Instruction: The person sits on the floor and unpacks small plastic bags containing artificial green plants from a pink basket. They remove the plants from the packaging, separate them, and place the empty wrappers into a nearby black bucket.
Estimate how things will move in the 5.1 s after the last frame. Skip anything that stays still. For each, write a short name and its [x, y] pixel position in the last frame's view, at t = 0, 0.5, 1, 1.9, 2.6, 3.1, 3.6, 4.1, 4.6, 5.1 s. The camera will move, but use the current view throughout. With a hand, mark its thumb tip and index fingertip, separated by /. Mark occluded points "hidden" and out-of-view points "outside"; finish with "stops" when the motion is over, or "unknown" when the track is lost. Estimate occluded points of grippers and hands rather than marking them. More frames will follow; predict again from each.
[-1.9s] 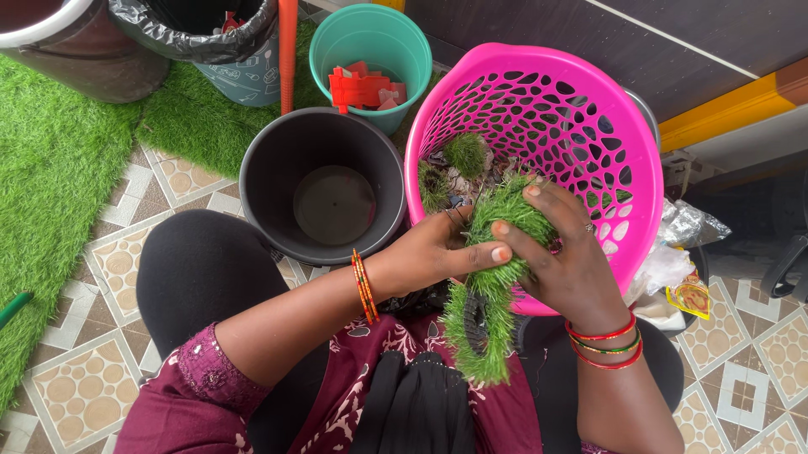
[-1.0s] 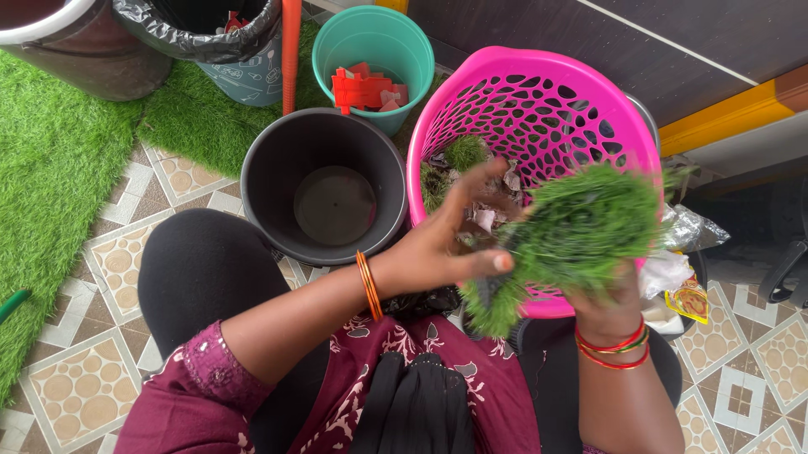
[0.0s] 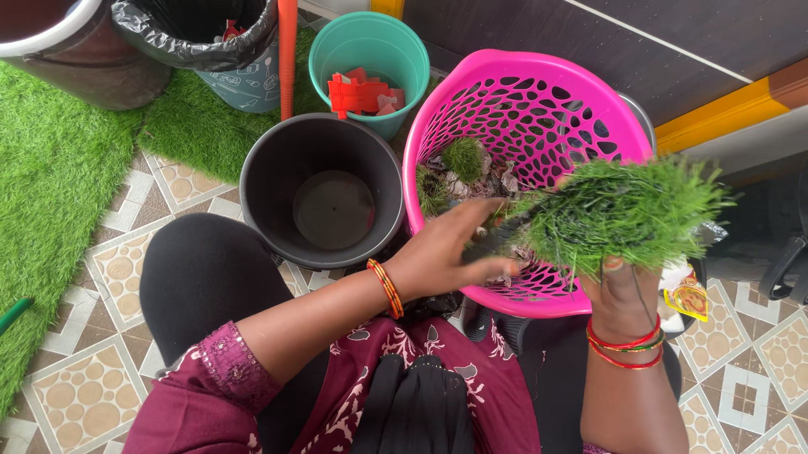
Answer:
large bundle of artificial grass strip: [619, 214] [555, 238] [505, 228] [526, 229] [531, 224] [564, 224] [516, 230] [493, 211] [504, 209] [503, 231]
left hand: [508, 271]/[492, 223] [499, 248]/[499, 229] [506, 253]/[491, 204] [484, 263]/[480, 207] [484, 257]/[508, 177] [503, 273]/[485, 205] [492, 232]/[476, 200] [484, 244]/[467, 184] [473, 253]/[474, 155] [456, 246]/[462, 200]
right hand: [607, 261]/[617, 190] [591, 221]/[568, 188] [499, 262]/[516, 223] [512, 238]/[551, 207] [507, 273]/[539, 169] [525, 252]/[572, 194] [521, 225]/[519, 218] [501, 260]/[509, 201] [506, 260]/[536, 184] [504, 249]/[539, 209]

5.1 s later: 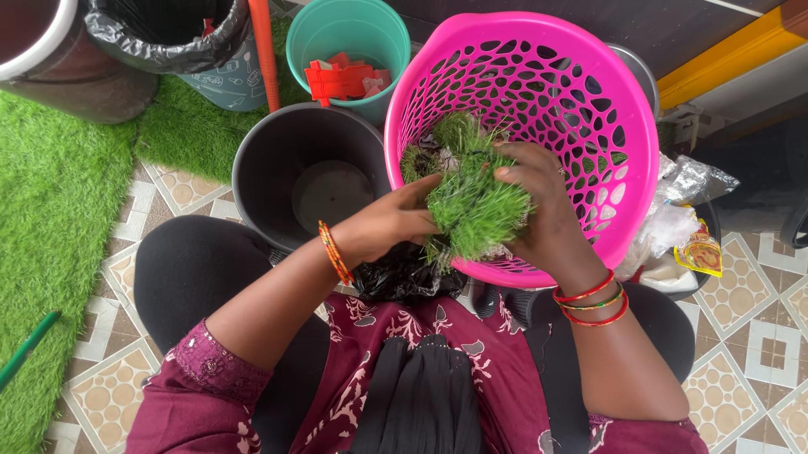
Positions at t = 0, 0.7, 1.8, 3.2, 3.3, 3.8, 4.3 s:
large bundle of artificial grass strip: [477, 202] [548, 185] [674, 207] [681, 224] stops
small roll of artificial grass strip: [457, 130] [457, 130] [457, 130] [457, 130] [459, 131] [469, 137] [478, 133]
left hand: [436, 223]/[444, 176] [511, 191]/[484, 175] [643, 215]/[662, 184] [576, 136]/[575, 130] [529, 116]/[525, 116] [456, 141]/[437, 124] [452, 135]/[446, 121]
right hand: [485, 220]/[503, 173] [590, 214]/[585, 167] [678, 217]/[679, 204] [613, 138]/[601, 124] [573, 130]/[560, 117] [462, 144]/[476, 129] [496, 139]/[502, 122]

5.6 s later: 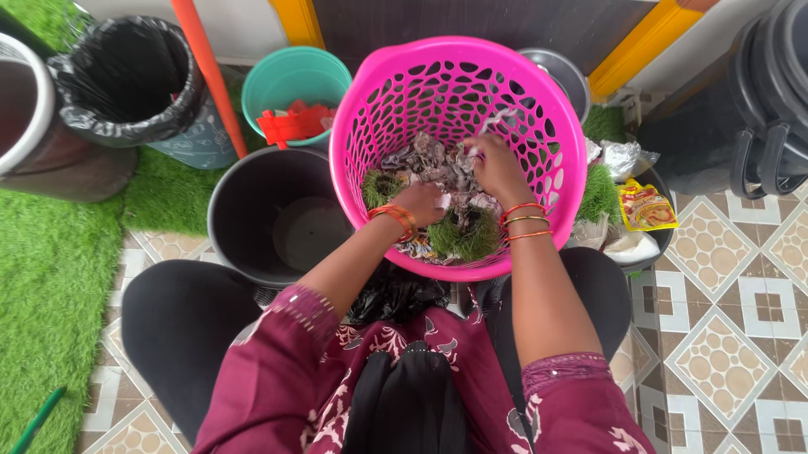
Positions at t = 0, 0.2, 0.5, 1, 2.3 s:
small roll of artificial grass strip: [463, 235] [463, 235] [458, 239] [460, 163] [442, 173]
left hand: [444, 209]/[437, 192] [456, 216]/[451, 206] [445, 223]/[439, 218] [435, 159]/[438, 144] [404, 193]/[400, 185]
right hand: [480, 160]/[467, 144] [474, 206]/[470, 196] [472, 227]/[473, 215] [461, 180]/[465, 142] [516, 175]/[525, 157]

